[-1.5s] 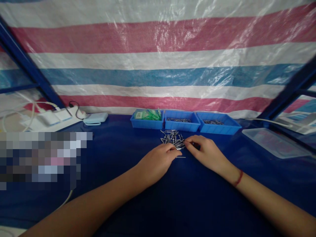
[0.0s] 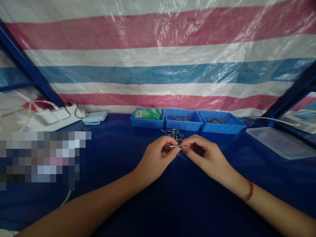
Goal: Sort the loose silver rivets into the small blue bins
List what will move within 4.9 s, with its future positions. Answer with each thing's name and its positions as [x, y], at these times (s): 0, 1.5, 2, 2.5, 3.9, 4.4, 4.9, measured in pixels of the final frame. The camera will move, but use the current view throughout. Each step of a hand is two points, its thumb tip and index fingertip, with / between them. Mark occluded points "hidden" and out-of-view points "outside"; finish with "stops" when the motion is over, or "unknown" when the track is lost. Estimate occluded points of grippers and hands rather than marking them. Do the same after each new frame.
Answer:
silver rivet: [176, 146] [182, 150] [180, 149] [182, 148] [217, 113] hidden hidden
left hand: [178, 149]/[177, 148] [179, 151]/[180, 154] [179, 151]/[179, 149] [182, 152]/[183, 154] [177, 151]/[178, 147] [177, 155]/[178, 152] [176, 153]/[173, 153]
right hand: [183, 147]/[181, 148] [183, 153]/[179, 151] [183, 153]/[180, 152] [183, 150]/[182, 150] [216, 118]/[215, 124] [198, 131]/[201, 139] [184, 149]/[186, 156]

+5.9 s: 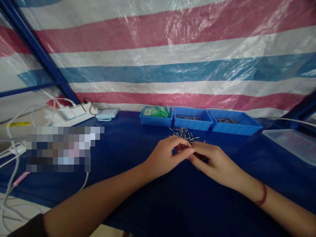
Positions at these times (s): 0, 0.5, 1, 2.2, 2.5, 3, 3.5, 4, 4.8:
left hand: [192, 150]/[191, 150] [190, 148]/[189, 151] [189, 146]/[190, 148] [187, 156]/[189, 153] [187, 157]/[186, 158] [188, 150]/[191, 149] [188, 147]/[190, 150] [188, 148]/[191, 149] [188, 146]/[190, 146]
right hand: [189, 155]/[191, 162] [189, 155]/[191, 162] [188, 152]/[187, 156] [229, 118]/[229, 116] [210, 130]/[207, 128] [192, 151]/[187, 152] [188, 155]/[185, 157] [187, 155]/[184, 159] [189, 152]/[185, 153]

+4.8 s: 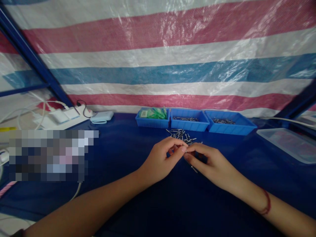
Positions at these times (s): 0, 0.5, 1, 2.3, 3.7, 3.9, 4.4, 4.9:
silver rivet: [186, 149] [211, 118] hidden hidden hidden hidden hidden hidden
silver rivet: [193, 168] [193, 168] [188, 162] [187, 151] hidden hidden hidden hidden
left hand: [185, 149]/[187, 149] [186, 155]/[189, 149] [187, 160]/[186, 161] [185, 150]/[187, 149] [174, 148]/[175, 145] [172, 147]/[174, 146] [179, 146]/[183, 143] [184, 147]/[185, 146]
right hand: [186, 155]/[182, 156] [219, 123]/[214, 123] [208, 132]/[206, 133] [187, 155]/[184, 163] [214, 126]/[215, 119] [199, 138]/[197, 132] [188, 152]/[182, 148] [187, 152]/[179, 152]

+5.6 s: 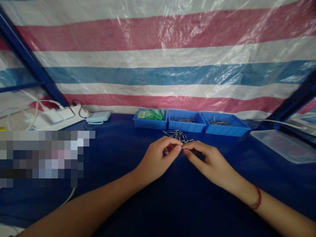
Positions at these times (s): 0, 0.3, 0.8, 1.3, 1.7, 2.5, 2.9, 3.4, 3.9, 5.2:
silver rivet: [183, 147] [186, 144] [215, 120] [213, 121] hidden hidden hidden hidden hidden hidden
silver rivet: hidden hidden hidden hidden [182, 150] [183, 152] [183, 151] [186, 146] [217, 119] hidden
left hand: [180, 148]/[183, 147] [178, 148]/[182, 146] [175, 141]/[175, 137] [171, 150]/[169, 153] [179, 152]/[180, 153] [182, 150]/[183, 151] [182, 150]/[183, 150] [179, 148]/[183, 147] [180, 149]/[183, 141] [178, 151]/[176, 149]
right hand: [185, 151]/[180, 152] [190, 147]/[186, 144] [219, 121]/[218, 124] [211, 127]/[210, 126] [185, 155]/[182, 154] [183, 156]/[179, 158] [183, 156]/[180, 159] [188, 149]/[185, 148] [213, 128]/[212, 132] [187, 152]/[182, 149]

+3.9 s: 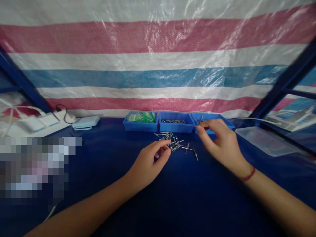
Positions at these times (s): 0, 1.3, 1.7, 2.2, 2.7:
left hand: [170, 151]/[173, 143] [168, 153]/[167, 152] [164, 148]/[164, 150] [169, 151]/[171, 151] [173, 154]/[175, 153]
right hand: [199, 129]/[199, 132] [177, 154]/[173, 151] [176, 154]/[173, 146] [176, 149]/[174, 149] [176, 151]/[174, 152]

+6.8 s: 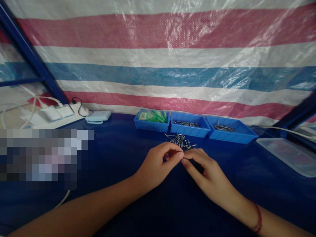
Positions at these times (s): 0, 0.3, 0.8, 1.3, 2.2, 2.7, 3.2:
silver rivet: [184, 155] [184, 155] [192, 146] hidden hidden hidden hidden
left hand: [182, 154]/[183, 155] [181, 154]/[183, 154] [180, 155]/[183, 152] [182, 161]/[181, 160] [186, 160]/[186, 156] [184, 158]/[184, 158] [182, 155]/[184, 155]
right hand: [184, 161]/[180, 163] [185, 160]/[183, 162] [200, 145]/[201, 153] [222, 127]/[224, 123] [186, 161]/[184, 164] [185, 163]/[180, 163] [188, 158]/[187, 161]

